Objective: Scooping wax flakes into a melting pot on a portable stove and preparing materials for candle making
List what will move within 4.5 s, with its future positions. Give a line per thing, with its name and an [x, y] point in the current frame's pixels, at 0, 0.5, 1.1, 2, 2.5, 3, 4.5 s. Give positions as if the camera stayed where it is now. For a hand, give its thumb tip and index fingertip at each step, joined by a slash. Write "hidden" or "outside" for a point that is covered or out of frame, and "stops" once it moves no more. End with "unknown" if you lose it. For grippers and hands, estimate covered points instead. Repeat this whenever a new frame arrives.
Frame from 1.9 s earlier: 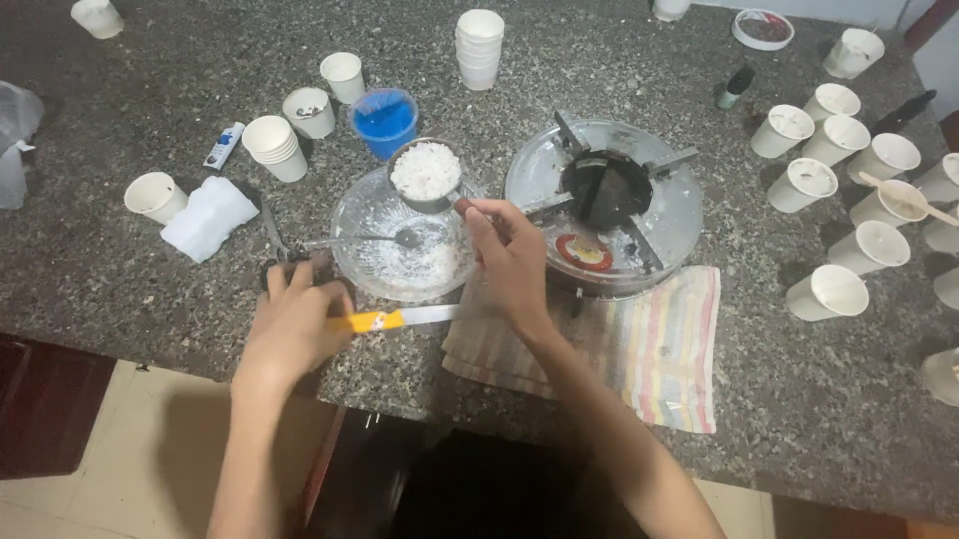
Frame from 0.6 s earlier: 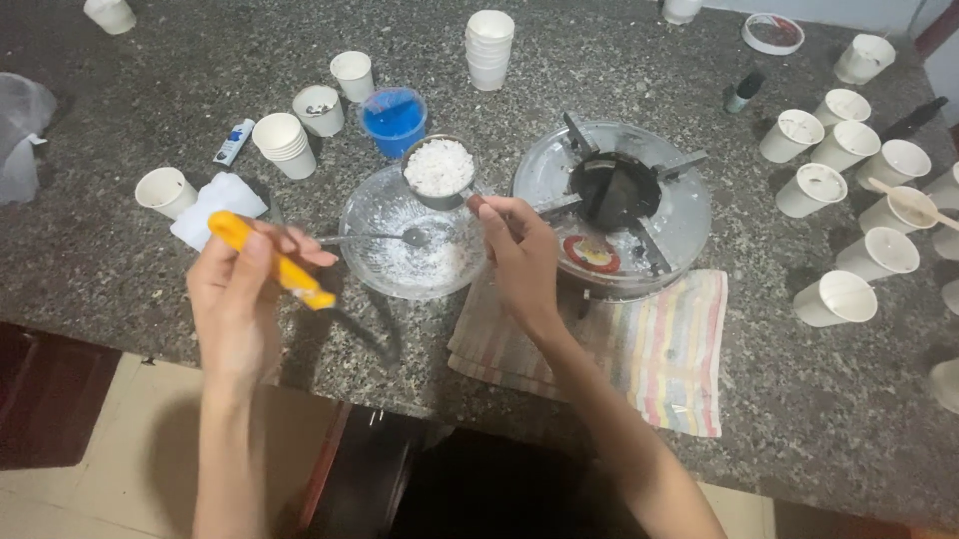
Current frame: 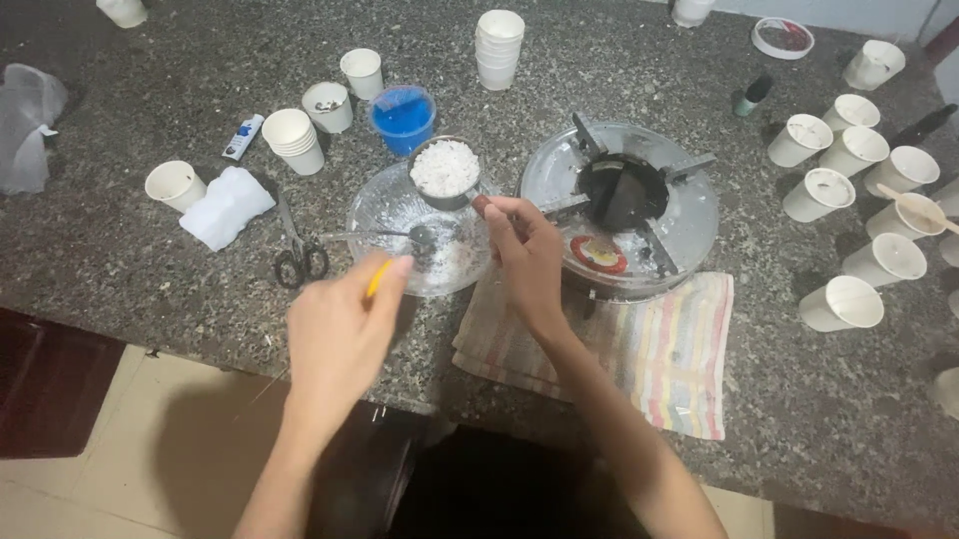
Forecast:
yellow-handled knife: [372, 284] [369, 282] [366, 283] [383, 286] [396, 242] [418, 232] [293, 280]
small melting pot with wooden handle: [448, 175] [448, 177] [446, 177] [448, 172] [451, 164] [608, 147] [647, 192]
left hand: [407, 266]/[402, 296] [396, 267]/[384, 310] [389, 268]/[394, 314] [412, 273]/[405, 314] [401, 255]/[392, 228] [435, 248]/[422, 235] [260, 277]/[237, 262]
right hand: [490, 208]/[478, 204] [490, 208]/[478, 204] [490, 208]/[478, 206] [493, 206]/[482, 203] [497, 198]/[485, 196] [653, 195]/[642, 182] [749, 229]/[752, 219]

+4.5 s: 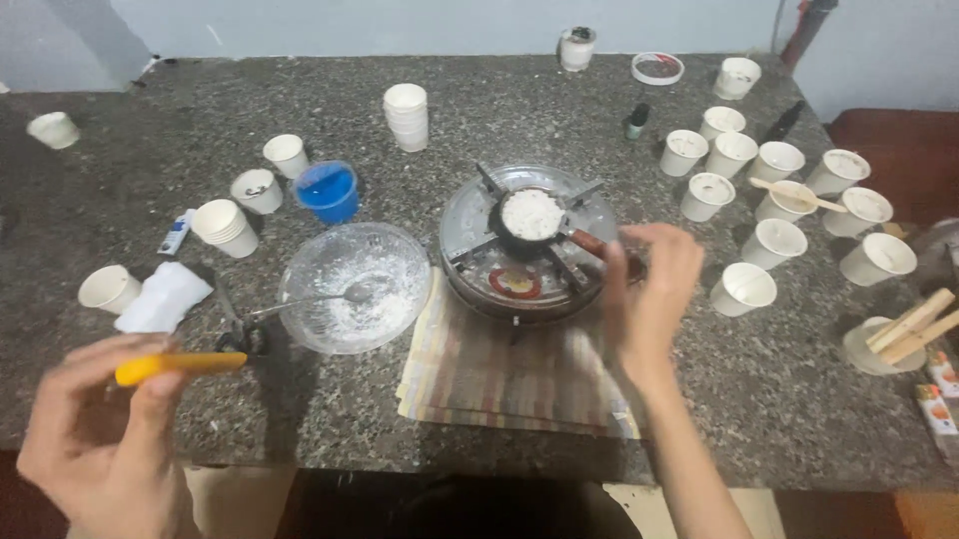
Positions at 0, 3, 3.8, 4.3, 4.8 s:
left hand: [166, 365]/[145, 355] [379, 311]/[326, 302] [440, 276]/[408, 256] [439, 250]/[386, 229] [200, 222]/[141, 207]

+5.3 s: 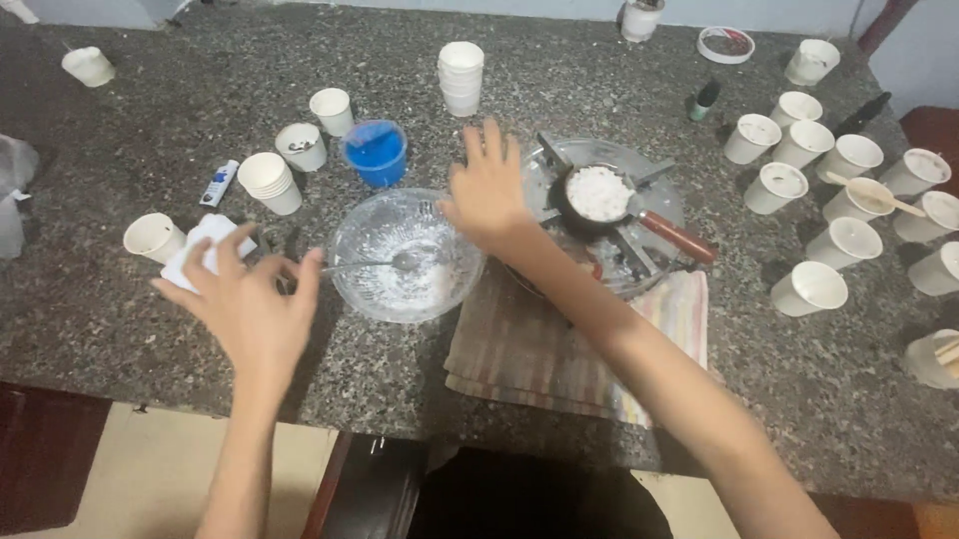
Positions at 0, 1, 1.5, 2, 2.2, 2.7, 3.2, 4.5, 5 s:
clear bowl of wax flakes: [406, 256] [650, 88] [672, 93] [693, 57] [681, 54] [698, 53] [688, 55] [700, 39] [719, 56]
small metal spoon: [367, 264] [594, 101] [644, 89] [654, 58] [670, 60] [691, 79] [636, 39] [599, 107] [579, 96]
left hand: [313, 247]/[296, 278] [539, 108]/[508, 123] [607, 79]/[601, 87] [609, 45]/[607, 49] [620, 55]/[624, 53] [667, 86]/[655, 80] [609, 20]/[594, 29] [552, 70]/[551, 90] [532, 55]/[535, 70]
right hand: [437, 204]/[466, 181] [739, 79]/[730, 109] [736, 79]/[734, 109] [753, 46]/[773, 84] [740, 46]/[763, 85] [742, 45]/[768, 83] [731, 50]/[757, 85] [762, 50]/[764, 88] [795, 61]/[802, 89]

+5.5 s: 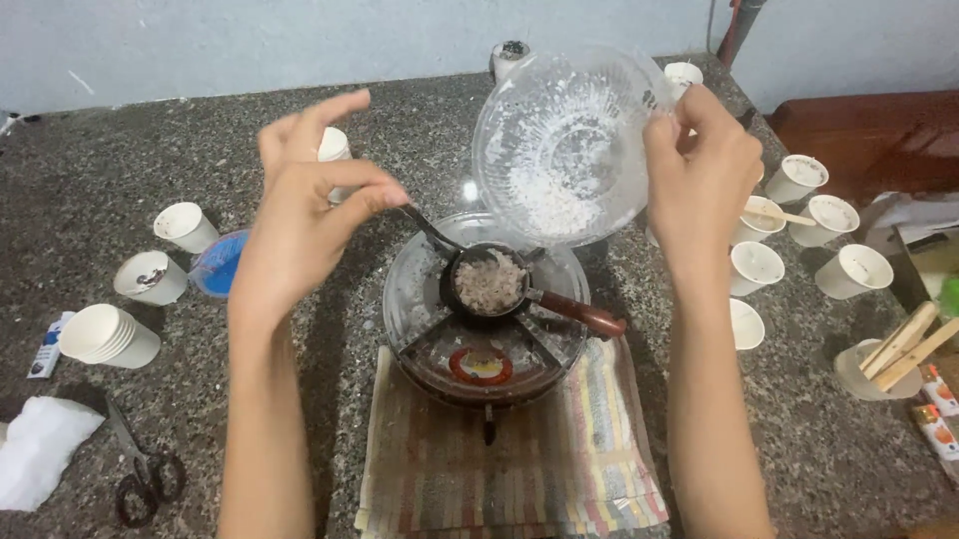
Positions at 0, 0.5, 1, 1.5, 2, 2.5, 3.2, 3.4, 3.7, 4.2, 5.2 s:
clear bowl of wax flakes: [571, 147] [542, 149] [539, 146] [537, 133] [516, 144] [498, 163] [517, 158] [526, 150] [547, 138] [561, 146] [585, 157]
small metal spoon: [435, 234] [446, 144] [478, 166] [498, 154] [507, 144] [513, 156] [522, 173] [427, 149] [443, 169] [465, 178] [430, 207]
left hand: [404, 188]/[403, 198] [382, 124]/[384, 131] [421, 143]/[422, 148] [440, 146]/[445, 149] [458, 153]/[466, 156] [510, 172]/[496, 167] [492, 174]/[467, 149] [399, 126]/[387, 150] [378, 153]/[380, 182] [420, 158]/[413, 186] [362, 182]/[373, 195]
right hand: [668, 120]/[683, 153] [631, 112]/[664, 151] [634, 112]/[667, 153] [643, 96]/[678, 146] [618, 107]/[635, 151] [579, 121]/[618, 161] [598, 115]/[637, 157] [610, 113]/[652, 155] [638, 106]/[659, 152] [648, 116]/[658, 155] [673, 125]/[682, 151]

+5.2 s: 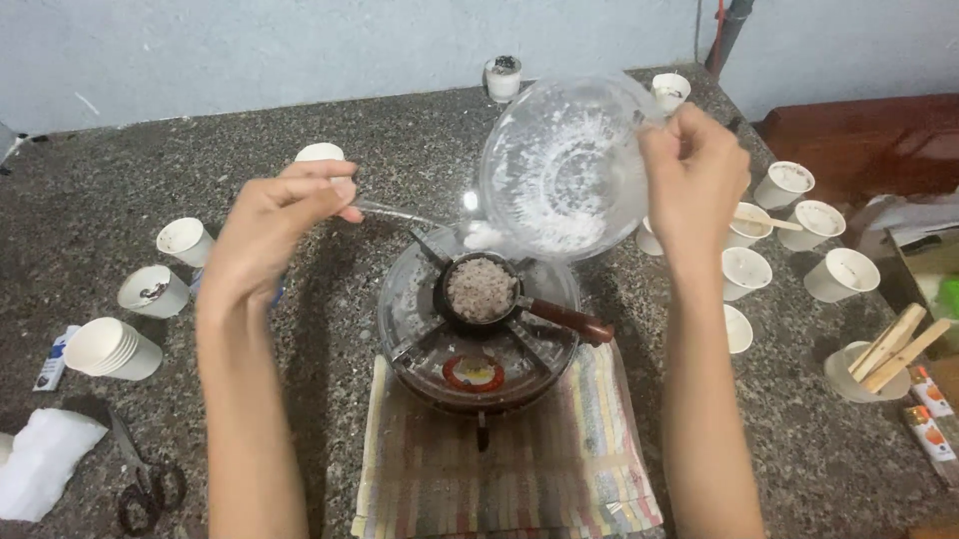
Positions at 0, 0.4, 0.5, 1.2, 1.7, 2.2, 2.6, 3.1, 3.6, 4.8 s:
clear bowl of wax flakes: [569, 168] [574, 164] [576, 161] [556, 154] [521, 147] [525, 142] [509, 146] [516, 140] [513, 164] [556, 161]
small metal spoon: [420, 219] [412, 241] [414, 238] [425, 182] [459, 175] [504, 206] [489, 192] [428, 199] [453, 238] [428, 291]
left hand: [353, 196]/[364, 208] [369, 210]/[372, 224] [372, 207]/[374, 218] [356, 163]/[351, 186] [417, 169]/[410, 183] [479, 200]/[463, 218] [452, 192]/[436, 205] [384, 206]/[377, 224] [407, 256]/[413, 274] [362, 307]/[374, 317]
right hand: [653, 136]/[662, 160] [658, 130]/[688, 164] [660, 130]/[691, 164] [645, 121]/[679, 159] [605, 108]/[641, 166] [613, 104]/[646, 166] [597, 107]/[636, 168] [614, 107]/[639, 174] [595, 129]/[611, 184] [645, 135]/[666, 169]

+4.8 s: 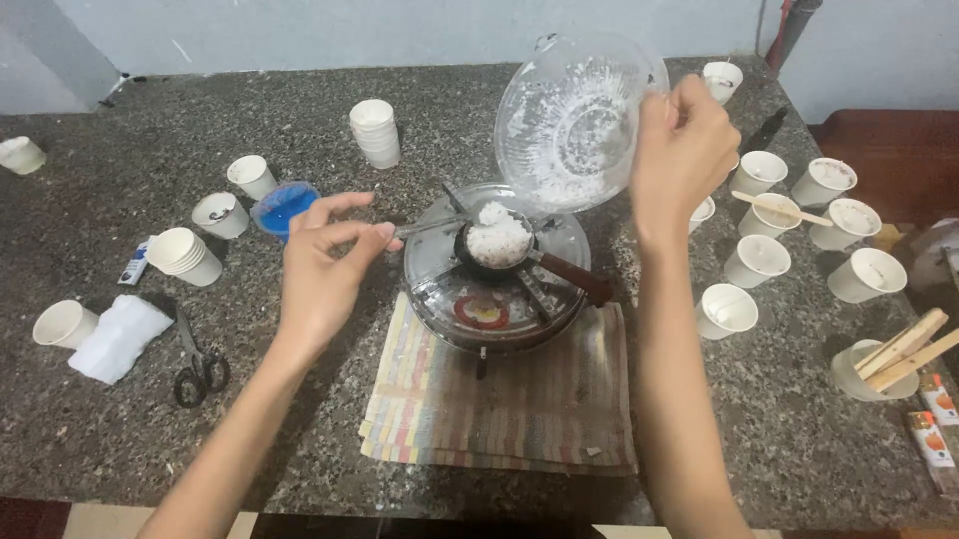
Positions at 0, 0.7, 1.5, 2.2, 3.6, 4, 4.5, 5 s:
clear bowl of wax flakes: [578, 121] [578, 119] [576, 116] [548, 128] [505, 120] [488, 121] [503, 136] [498, 140]
small metal spoon: [447, 223] [451, 251] [460, 237] [459, 245] [483, 216] [472, 226] [477, 239] [488, 221]
left hand: [388, 228]/[398, 240] [418, 269]/[407, 266] [432, 257]/[419, 255] [432, 262]/[415, 264] [457, 243]/[444, 241] [451, 261]/[437, 270] [451, 282]/[450, 289] [463, 258]/[461, 260]
right hand: [664, 102]/[680, 136] [662, 96]/[681, 136] [664, 92]/[679, 135] [616, 97]/[638, 138] [585, 83]/[605, 139] [576, 96]/[587, 147] [590, 123]/[598, 176] [582, 124]/[596, 184]

